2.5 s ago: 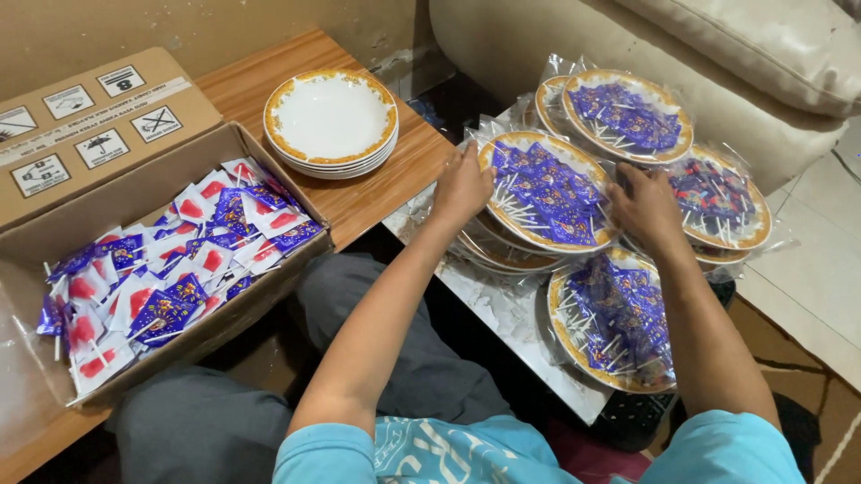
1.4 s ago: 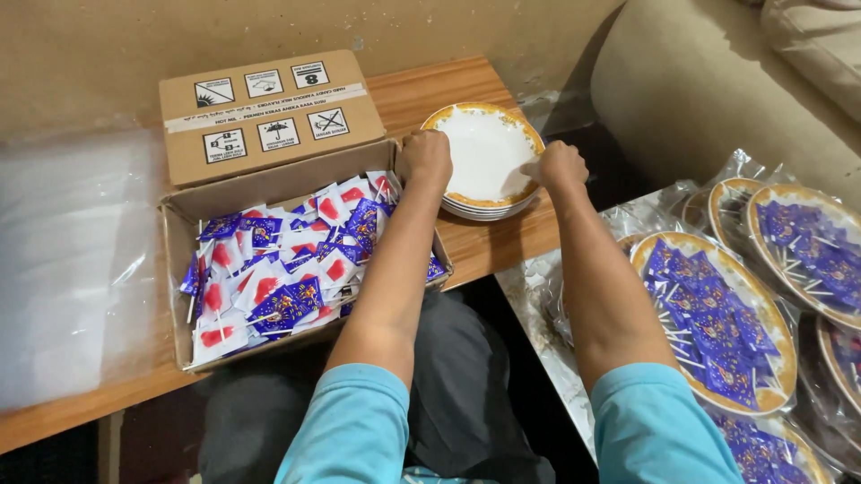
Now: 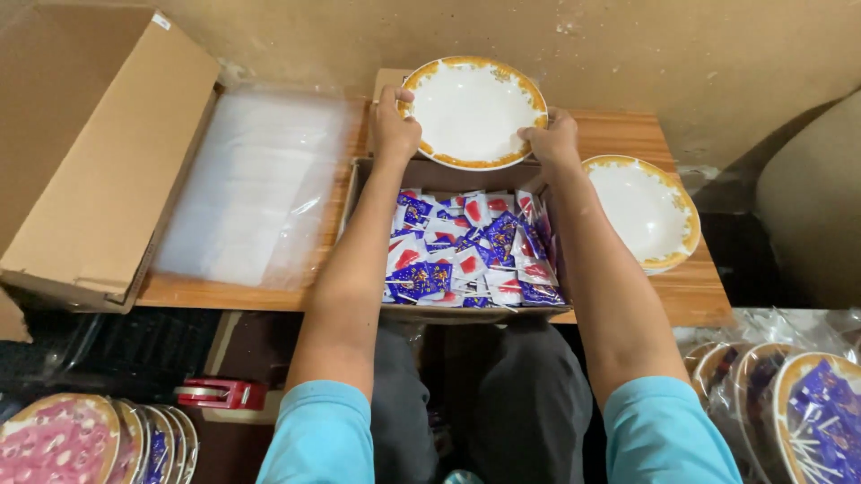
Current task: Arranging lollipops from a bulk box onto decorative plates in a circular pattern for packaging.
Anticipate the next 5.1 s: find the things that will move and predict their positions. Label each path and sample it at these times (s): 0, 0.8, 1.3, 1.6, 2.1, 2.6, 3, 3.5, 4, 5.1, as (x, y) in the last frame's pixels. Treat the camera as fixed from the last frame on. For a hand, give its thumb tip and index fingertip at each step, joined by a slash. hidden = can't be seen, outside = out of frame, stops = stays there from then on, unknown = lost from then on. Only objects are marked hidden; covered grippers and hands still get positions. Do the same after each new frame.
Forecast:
clear plastic bag: (262, 186) (262, 186) (279, 180) (290, 184) (299, 103) (328, 81) (421, 95) (460, 132) (464, 133) (467, 117)
left hand: (402, 123)/(408, 101) (332, 120)/(315, 108) (237, 222)/(227, 211) (239, 182)/(228, 185) (229, 148)/(204, 107) (186, 43)/(200, 63) (343, 153)/(292, 104) (420, 173)/(372, 109) (418, 194)/(408, 147) (375, 148)/(393, 156)
right hand: (519, 132)/(541, 114) (501, 104)/(518, 69) (305, 216)/(288, 189) (296, 227)/(285, 167) (298, 98)/(306, 117) (367, 116)/(369, 114) (472, 66)/(470, 75) (520, 145)/(562, 120) (525, 142)/(568, 119) (536, 156)/(540, 160)

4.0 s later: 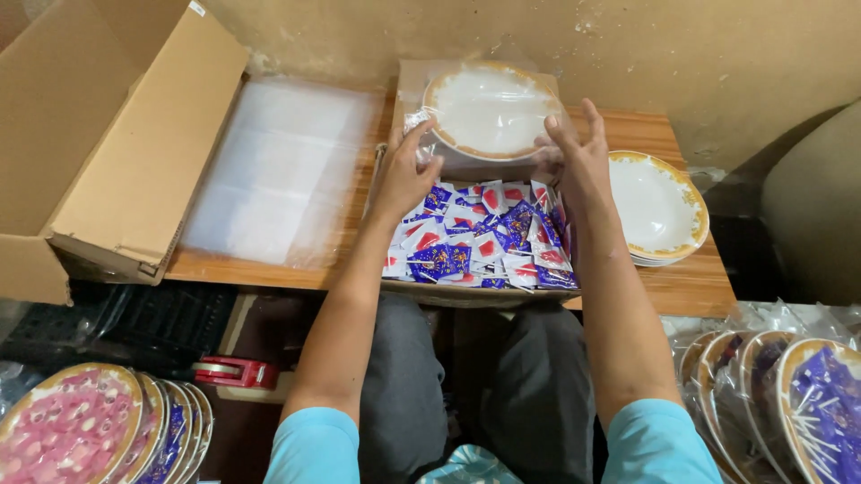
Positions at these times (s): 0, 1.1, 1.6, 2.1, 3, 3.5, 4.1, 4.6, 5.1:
white plate with gold rim: (492, 112) (492, 112) (492, 112) (523, 174) (504, 191) (498, 138) (492, 109) stops
clear plastic bag: (484, 118) (486, 104) (480, 92) (481, 99) (487, 135) (490, 107) (490, 82) (492, 78) (486, 56)
left hand: (445, 167)/(438, 123) (406, 123)/(423, 132) (425, 114)/(431, 93) (419, 106)/(422, 74) (439, 165)/(444, 150) (431, 126)/(424, 120) (434, 112)/(428, 92) (436, 111)/(426, 96) (427, 275)/(436, 225)
right hand: (547, 120)/(586, 102) (556, 136)/(560, 139) (550, 146)/(553, 145) (588, 181)/(602, 155) (564, 171)/(563, 143) (562, 143)/(572, 121) (548, 121)/(563, 110) (556, 115)/(575, 110) (526, 284)/(515, 222)

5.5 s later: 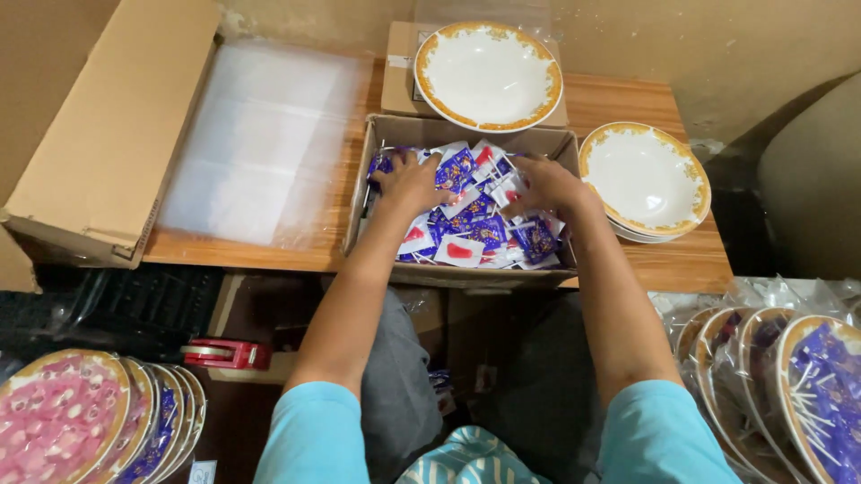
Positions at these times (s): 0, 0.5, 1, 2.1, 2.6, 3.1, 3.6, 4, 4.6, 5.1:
purple-wrapped lollipop: hidden hidden hidden (481, 100) (466, 83) (463, 72) stops
purple-wrapped lollipop: hidden hidden hidden (531, 60) (513, 77) stops
purple-wrapped lollipop: hidden hidden hidden hidden hidden hidden hidden hidden (528, 183) (517, 106)
left hand: (455, 199)/(439, 159) (445, 173)/(438, 166) (415, 219)/(412, 198) (471, 114)/(468, 111) (466, 95)/(468, 92) (439, 84)/(439, 86) (447, 182)/(445, 175) (447, 184)/(445, 182) (449, 193)/(447, 192) (440, 109)/(441, 115)
right hand: (502, 217)/(505, 162) (514, 142)/(520, 141) (539, 187)/(539, 182) (548, 87)/(552, 85) (525, 103)/(529, 99) (539, 100)/(536, 92) (500, 174)/(500, 168) (489, 184)/(488, 179) (534, 194)/(536, 186) (551, 129)/(552, 118)

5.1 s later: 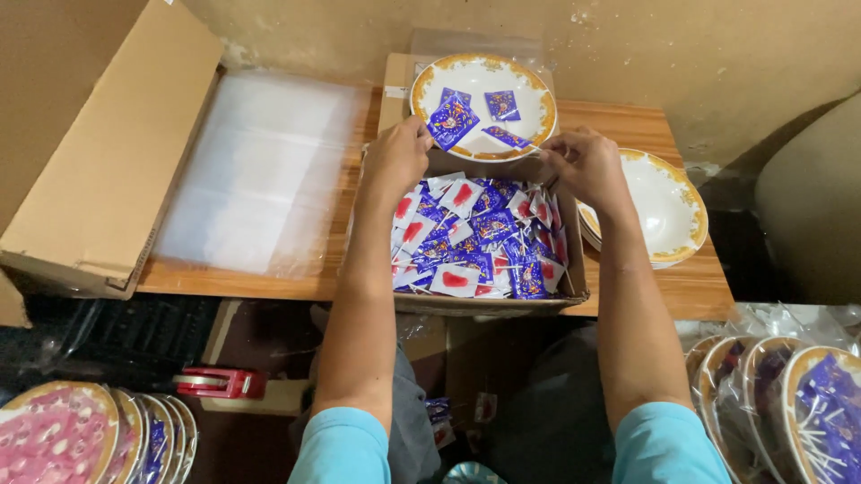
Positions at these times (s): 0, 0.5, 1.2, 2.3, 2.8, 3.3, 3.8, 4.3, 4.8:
purple-wrapped lollipop: (451, 124) (453, 133) (462, 110) (461, 98) (460, 91) (458, 98) stops
purple-wrapped lollipop: (506, 137) (489, 113) (489, 105) (481, 99) (479, 93) (476, 99) stops
purple-wrapped lollipop: hidden hidden hidden hidden hidden hidden (520, 208) (512, 137) (519, 131)
left hand: (429, 141)/(430, 147) (440, 142)/(445, 140) (452, 121)/(450, 115) (475, 135)/(484, 131) (470, 126)/(481, 121) (413, 170)/(417, 178) (440, 222)/(432, 211) (411, 173)/(412, 176) (426, 156)/(427, 159)
right hand: (540, 158)/(541, 148) (518, 131)/(519, 130) (509, 129)/(508, 127) (511, 126)/(504, 127) (504, 123)/(498, 119) (537, 178)/(534, 174) (529, 228)/(529, 221) (545, 168)/(547, 162) (548, 135)/(541, 135)

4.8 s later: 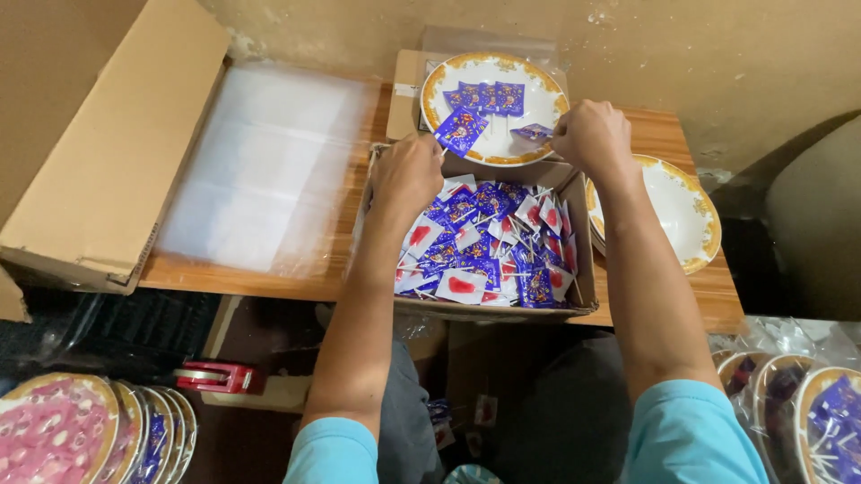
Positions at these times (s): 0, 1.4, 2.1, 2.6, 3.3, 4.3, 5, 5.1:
purple-wrapped lollipop: (460, 130) (465, 101) (465, 102) (465, 102) (465, 102) (465, 102) hidden hidden
purple-wrapped lollipop: (533, 133) (520, 106) (525, 111) stops
purple-wrapped lollipop: hidden hidden hidden hidden (466, 183) (453, 125) (479, 100) (484, 105)
purple-wrapped lollipop: hidden hidden hidden hidden (529, 213) (524, 137) (517, 105) (518, 103)
left hand: (437, 158)/(439, 160) (457, 118)/(465, 110) (460, 124)/(455, 101) (447, 191)/(449, 187) (466, 167)/(461, 163) (432, 161)/(436, 152) (476, 130)/(475, 124) (481, 136)/(484, 133)
right hand: (563, 138)/(556, 138) (523, 133)/(525, 124) (546, 121)/(537, 114) (533, 216)/(524, 210) (510, 234)/(520, 226) (545, 169)/(552, 164) (547, 116)/(548, 120) (547, 116)/(548, 120)

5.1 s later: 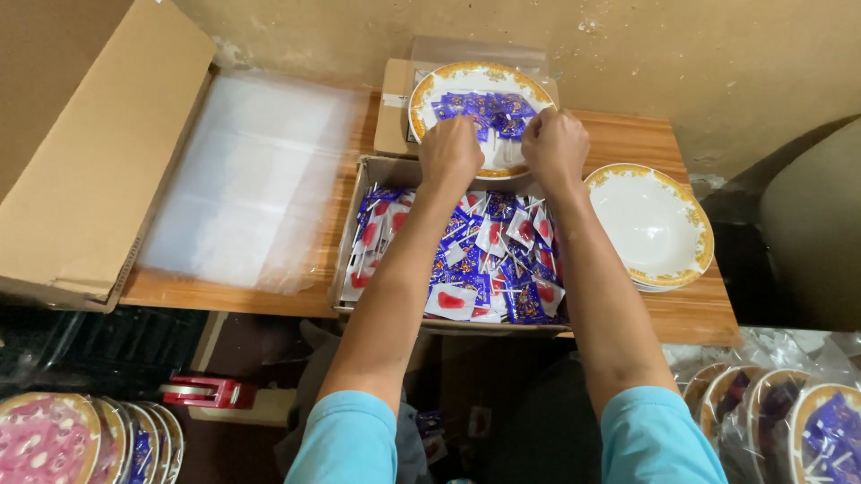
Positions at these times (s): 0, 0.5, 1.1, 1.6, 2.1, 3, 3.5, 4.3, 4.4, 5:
purple-wrapped lollipop: hidden hidden hidden hidden hidden (457, 177) (434, 129) (464, 111) stops
purple-wrapped lollipop: hidden hidden hidden (494, 237) (543, 232) (523, 153) (492, 139) (514, 107) (506, 111) (502, 115)
left hand: (470, 148)/(472, 145) (460, 139)/(464, 138) (430, 137)/(430, 136) (426, 211)/(429, 213) (472, 234)/(476, 231) (416, 179)/(418, 180) (410, 155)/(409, 158) (456, 138)/(454, 132) (460, 133)/(461, 127) (424, 135)/(426, 132)
right hand: (536, 128)/(538, 132) (529, 126)/(530, 130) (546, 144)/(547, 138) (498, 240)/(499, 230) (546, 205)/(546, 196) (548, 186)/(552, 179) (513, 159)/(515, 157) (538, 126)/(540, 129) (525, 130)/(527, 132) (543, 134)/(543, 135)

